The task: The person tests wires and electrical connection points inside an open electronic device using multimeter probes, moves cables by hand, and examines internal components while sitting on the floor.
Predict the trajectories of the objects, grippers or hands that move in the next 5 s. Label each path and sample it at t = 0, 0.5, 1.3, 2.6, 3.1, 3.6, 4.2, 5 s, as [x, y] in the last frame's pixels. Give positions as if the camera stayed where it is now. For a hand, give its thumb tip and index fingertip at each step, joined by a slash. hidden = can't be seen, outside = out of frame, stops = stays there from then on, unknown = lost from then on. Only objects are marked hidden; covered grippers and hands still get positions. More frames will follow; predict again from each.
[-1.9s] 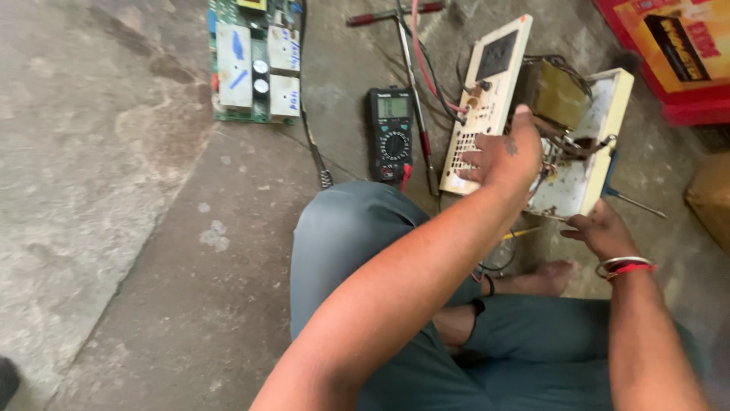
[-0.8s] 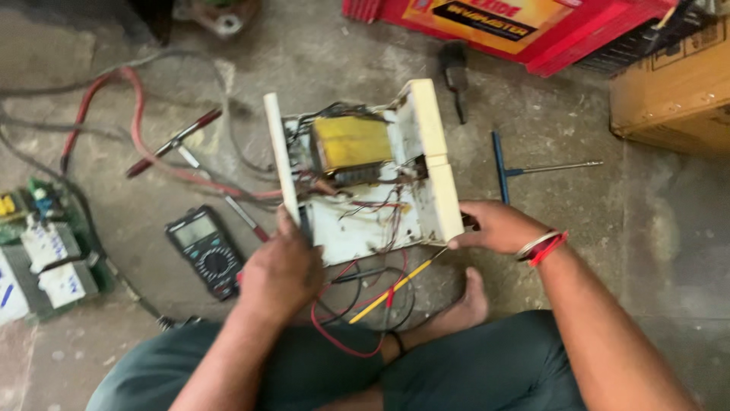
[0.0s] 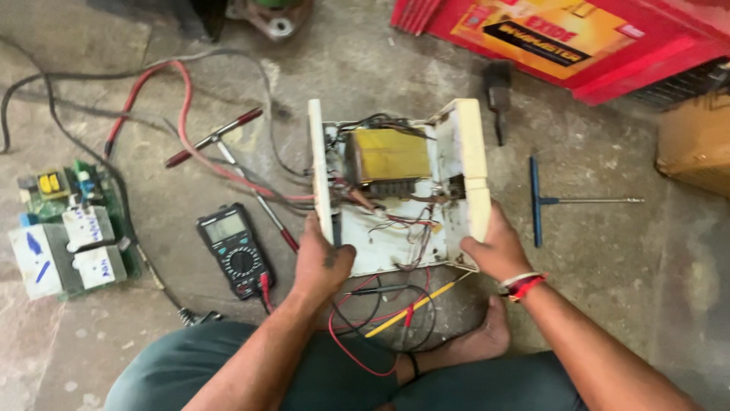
open white inverter case with transformer: [397, 188] [403, 191] [407, 182] [414, 186] [418, 171] [430, 193] [574, 366] [413, 181]
black digital multimeter: [236, 251] [236, 251] [236, 251] [236, 251] [236, 251] [236, 251] [236, 251] [240, 233]
red and black multimeter probe leads: [382, 314] [382, 314] [382, 314] [368, 311] [389, 359] outside outside [320, 316]
left hand: [347, 245]/[329, 212] [344, 217]/[344, 220] [356, 225]/[347, 212] [345, 181]/[344, 185] [355, 181]/[350, 173] [373, 196]/[356, 166] outside [311, 299]/[307, 250]
right hand: [466, 239]/[477, 198] [488, 241]/[478, 201] [483, 237]/[461, 194] [392, 305]/[386, 266] [398, 404]/[402, 381] outside outside [455, 223]/[496, 181]

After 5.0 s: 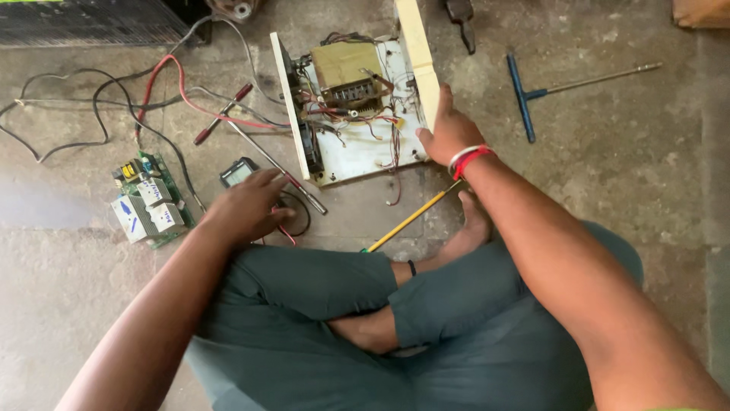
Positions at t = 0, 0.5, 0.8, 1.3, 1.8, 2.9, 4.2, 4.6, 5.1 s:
open white inverter case with transformer: [358, 100] [358, 102] [362, 99] [355, 115] [370, 118] [396, 101] stops
black digital multimeter: [242, 177] [237, 230] [220, 213] stops
red and black multimeter probe leads: [291, 217] [230, 236] [158, 299] stops
thick red and black battery cables: [185, 94] [185, 94] [185, 94] [185, 94] [185, 94] [236, 75] [440, 174] [424, 212] [414, 210]
black power cord with plug: [131, 114] [131, 114] [131, 114] [131, 114] [131, 114] [131, 114] [259, 118] [257, 85] [365, 111]
T-wrench with red grips: [258, 148] [212, 161] [218, 164] stops
left hand: [291, 211]/[286, 177] [268, 200]/[252, 194] [349, 195]/[306, 162] [276, 147]/[285, 152] [350, 194]/[330, 185] [183, 23]/[207, 30] [243, 182]/[230, 161] [217, 160]/[204, 160] [310, 123]/[302, 96]
right hand: [418, 134]/[449, 84] [427, 136]/[451, 85] [433, 118]/[449, 79] [410, 128]/[456, 98] [427, 121]/[437, 84] [364, 177]/[363, 151] [443, 149]/[427, 131] [406, 202]/[398, 189] [397, 206]/[391, 150]

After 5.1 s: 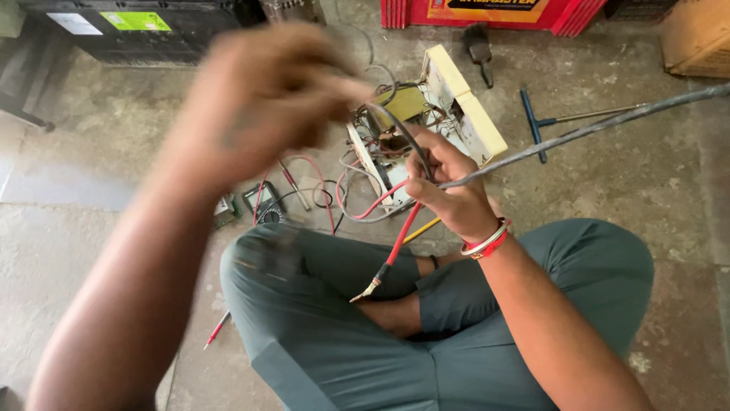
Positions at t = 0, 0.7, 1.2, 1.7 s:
open white inverter case with transformer: [420, 128] [416, 131] [408, 161] [356, 138]
thick red and black battery cables: [424, 194] [515, 126] [527, 141] [578, 154]
black power cord with plug: [382, 114] [514, 78] [541, 95] [603, 127]
left hand: [345, 99]/[340, 85] [392, 80]/[394, 72] [443, 128]/[444, 103] [369, 90]/[338, 76]
right hand: [409, 185]/[403, 144] [553, 89]/[496, 110] [572, 96]/[515, 116] [644, 117]/[591, 134]

